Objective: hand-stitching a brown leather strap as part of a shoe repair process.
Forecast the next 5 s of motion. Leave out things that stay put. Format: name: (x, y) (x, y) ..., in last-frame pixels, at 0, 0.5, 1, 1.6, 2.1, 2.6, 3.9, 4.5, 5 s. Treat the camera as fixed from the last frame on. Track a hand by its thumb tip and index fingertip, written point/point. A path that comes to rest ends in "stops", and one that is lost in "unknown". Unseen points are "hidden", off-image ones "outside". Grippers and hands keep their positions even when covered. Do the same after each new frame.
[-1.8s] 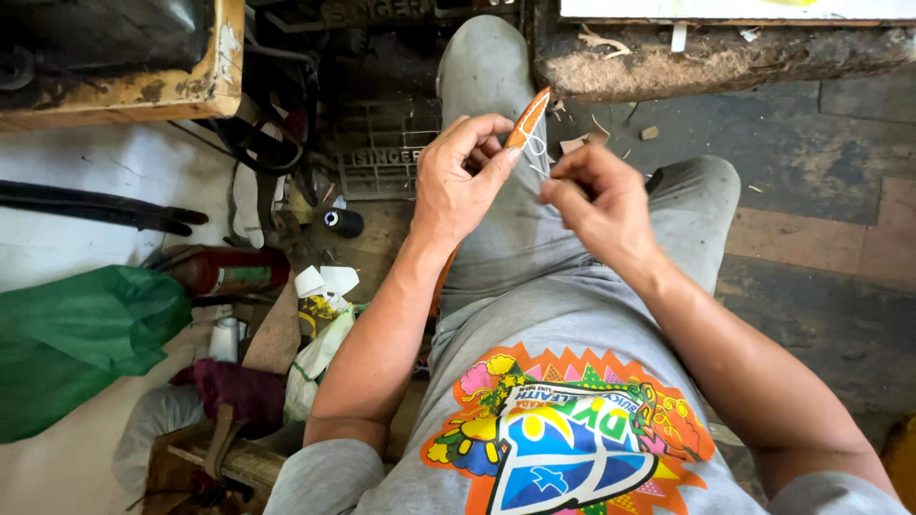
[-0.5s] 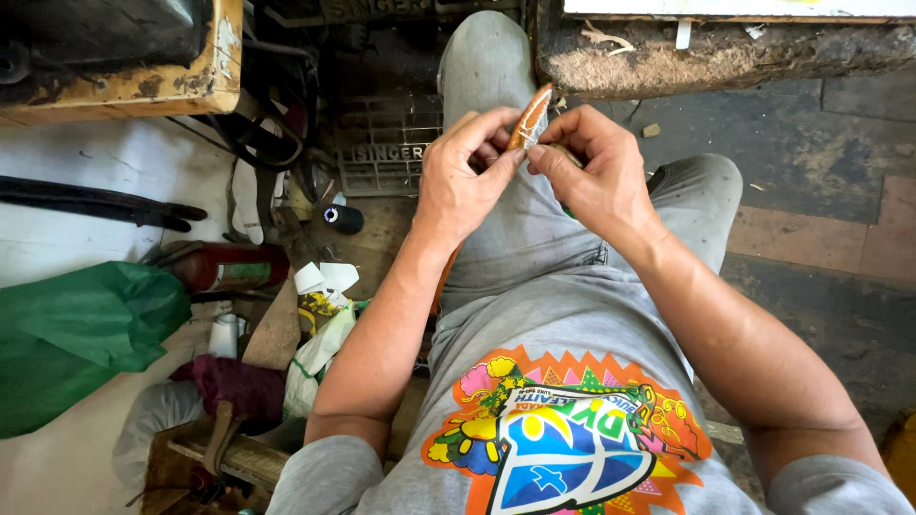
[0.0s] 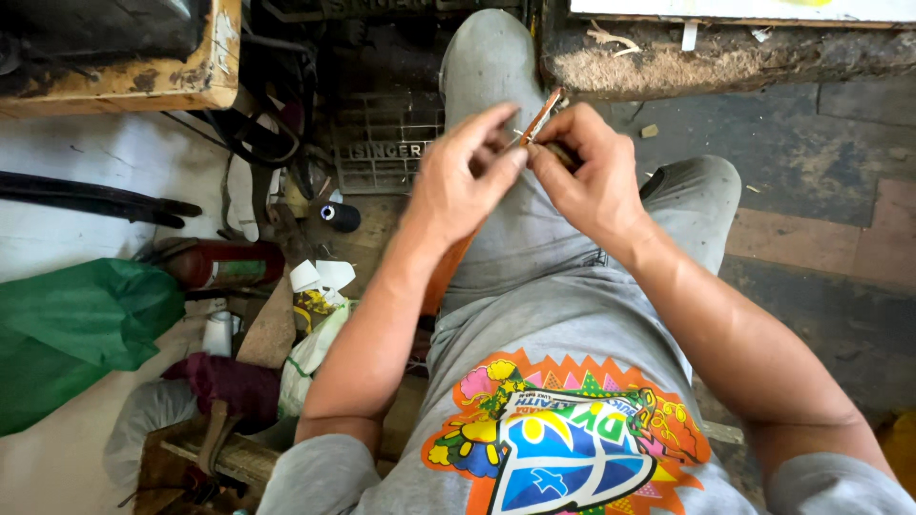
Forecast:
brown leather strap: (461, 243) (498, 192) (514, 192) (526, 175) (503, 201) (501, 199) (470, 258) (479, 254) (490, 256)
wooden-handled stitching awl: (558, 152) (569, 152) (576, 134) (580, 124) (579, 126) (584, 127) (591, 111) stops
left hand: (517, 150)/(516, 117) (486, 234)/(494, 178) (510, 206)/(524, 176) (512, 201)/(527, 161) (521, 208)/(520, 171) (523, 200)/(523, 162) (512, 209)/(523, 185) (514, 212)/(526, 179) (492, 184)/(488, 170)
right hand: (536, 147)/(540, 135) (538, 142)/(541, 122) (548, 113)/(543, 95) (549, 105)/(544, 90) (552, 125)/(555, 98) (554, 112)/(557, 90) (512, 276)/(496, 271) (415, 350)/(411, 350) (394, 427)/(403, 404)

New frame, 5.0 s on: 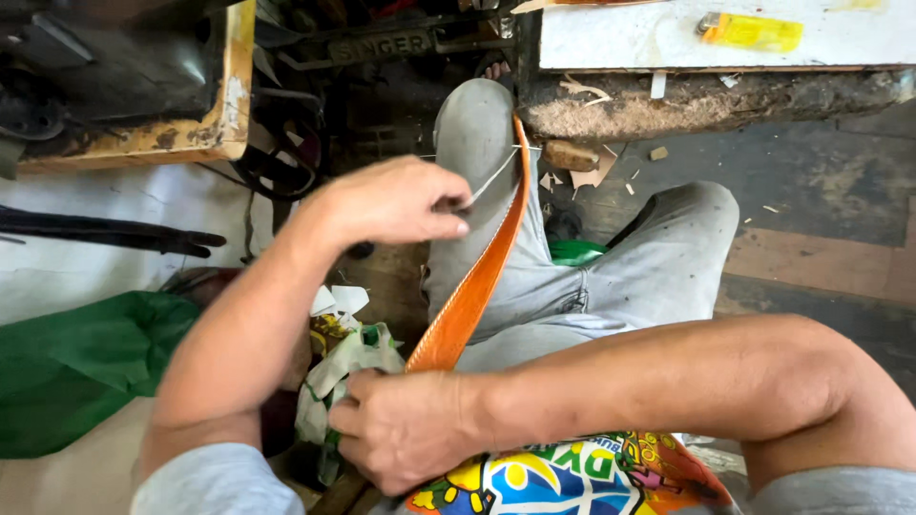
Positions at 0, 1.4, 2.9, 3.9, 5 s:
brown leather strap: (469, 298) (475, 349) (462, 304) (472, 290) (464, 291)
wooden-handled stitching awl: (567, 154) (563, 215) (549, 161) (557, 156) (553, 183)
white thread: (491, 177) (514, 210) (499, 148) (503, 148) (505, 169)
left hand: (465, 232)/(464, 217) (510, 204)/(511, 178) (488, 144)/(505, 134) (493, 156)/(509, 141) (511, 185)/(499, 186)
right hand: (371, 467)/(383, 443) (518, 225)/(538, 212) (517, 158)/(514, 162) (520, 143)/(519, 136) (535, 165)/(531, 154)

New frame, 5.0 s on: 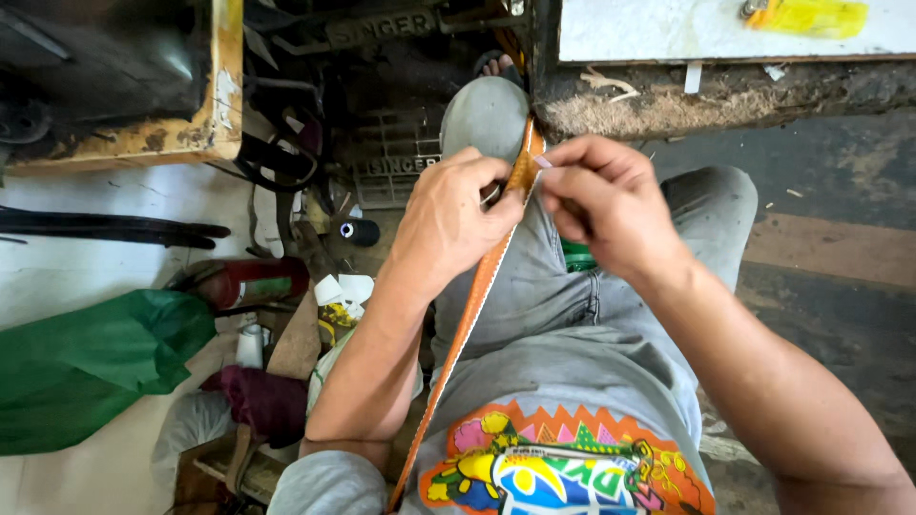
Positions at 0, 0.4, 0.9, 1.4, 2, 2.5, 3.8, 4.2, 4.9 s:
brown leather strap: (474, 308) (472, 305) (475, 297) (477, 302) (467, 355) (457, 378) (461, 310) (487, 338) (474, 305)
wooden-handled stitching awl: (570, 186) (560, 181) (567, 178) (570, 169) (563, 176) (571, 199) (561, 169) (556, 180) (556, 162)
white thread: (518, 175) (512, 177) (529, 157) (528, 155) (508, 168) (510, 178) (517, 163) (505, 169) (498, 182)
left hand: (525, 193)/(511, 193) (522, 194)/(515, 184) (517, 189)/(516, 184) (526, 201)/(519, 175) (530, 246)/(513, 181) (532, 239)/(533, 192) (505, 229)/(512, 173) (516, 234)/(507, 174) (490, 210)/(500, 201)
right hand: (552, 172)/(547, 160) (547, 176)/(538, 162) (543, 174)/(532, 167) (545, 167)/(532, 160) (538, 181)/(527, 168) (552, 182)/(544, 163) (537, 175)/(529, 170) (526, 179)/(518, 176) (535, 169)/(533, 145)

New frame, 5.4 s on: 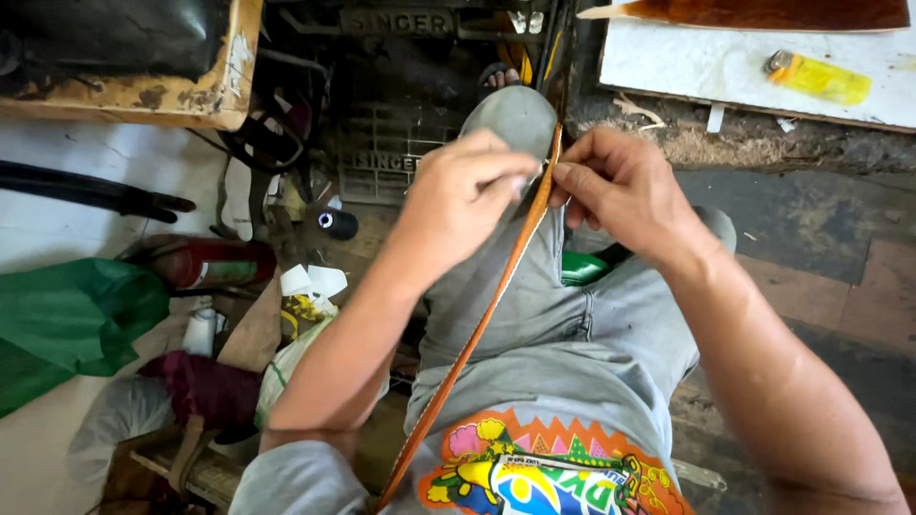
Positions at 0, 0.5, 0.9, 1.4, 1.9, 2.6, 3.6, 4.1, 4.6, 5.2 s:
wooden-handled stitching awl: (575, 176) (584, 177) (612, 149) (632, 168) (601, 244) (579, 190) (590, 184) (597, 165) (590, 171) (589, 183)
white thread: (541, 166) (554, 171) (539, 167) (527, 176) (535, 163) (479, 166) (517, 167) (517, 167) (517, 167) (527, 181)
left hand: (525, 179)/(544, 174) (533, 171)/(548, 181) (512, 176)/(520, 168) (547, 187)/(538, 163) (522, 175)/(530, 160) (404, 165)/(409, 154) (531, 233)/(541, 175) (538, 236)/(556, 178) (537, 231)/(547, 177) (496, 197)/(507, 194)
right hand: (558, 169)/(556, 173) (559, 169)/(559, 173) (584, 148)/(588, 139) (628, 171)/(624, 204) (559, 245)/(565, 232) (574, 195)/(564, 173) (573, 182)/(560, 173) (588, 175)/(576, 190) (574, 176)/(568, 176) (570, 188)/(571, 152)

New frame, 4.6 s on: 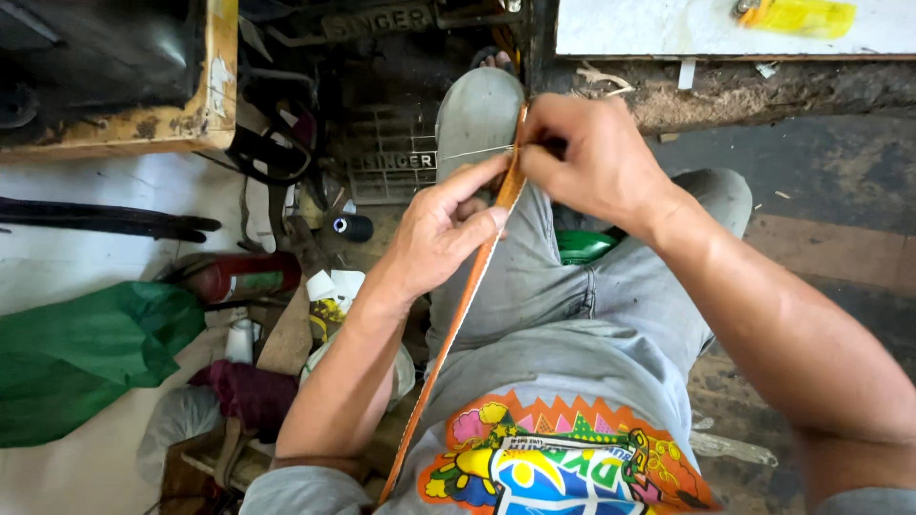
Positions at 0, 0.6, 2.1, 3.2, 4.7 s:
wooden-handled stitching awl: (551, 147) (555, 159) (558, 162) (550, 175) (550, 163)
white thread: (479, 152) (487, 165) (506, 154) (508, 164) (513, 158)
left hand: (503, 214)/(510, 159) (459, 185)/(471, 180) (494, 160)/(516, 151) (520, 196)/(510, 180) (507, 193)/(499, 197)
right hand: (536, 154)/(531, 155) (537, 166)/(533, 130) (517, 150)/(521, 146) (535, 173)/(521, 164) (536, 163)/(525, 172)

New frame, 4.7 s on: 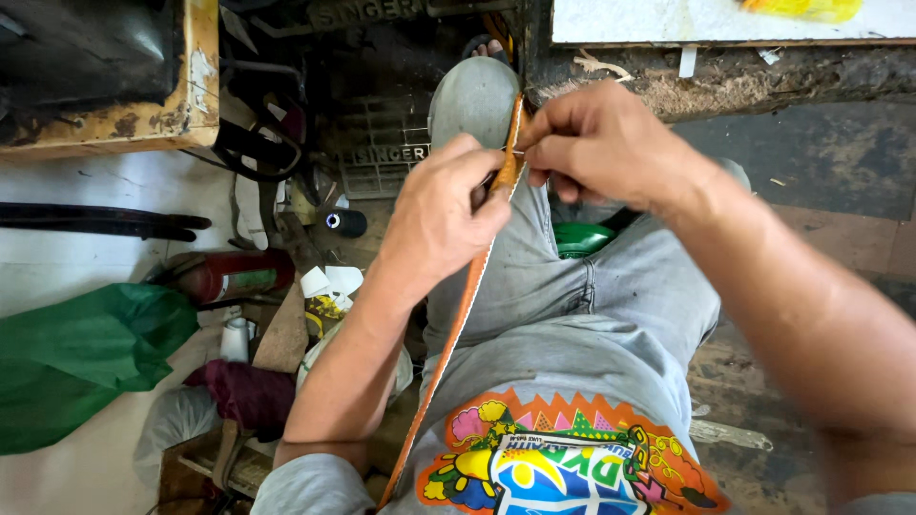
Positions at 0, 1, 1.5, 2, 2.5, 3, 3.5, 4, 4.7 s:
wooden-handled stitching awl: (547, 154) (545, 154) (544, 211) (549, 190) (546, 163) (545, 169) (544, 164) (541, 144) (539, 150)
white thread: (508, 150) (511, 153) (500, 158) (497, 187) (495, 164) (494, 158) (497, 156) (497, 148) (495, 145)
left hand: (503, 187)/(495, 191) (490, 167)/(493, 172) (495, 165)/(505, 147) (507, 211)/(484, 217) (506, 185)/(489, 191) (504, 185)/(496, 176) (504, 187)/(499, 168) (500, 193)/(488, 195) (481, 156)/(489, 152)
right hand: (532, 156)/(521, 165) (514, 154)/(526, 163) (507, 187)/(506, 172) (518, 188)/(511, 177) (521, 167)/(514, 155) (522, 166)/(511, 153) (524, 163)/(513, 152) (533, 152)/(522, 163) (510, 152)/(521, 163)

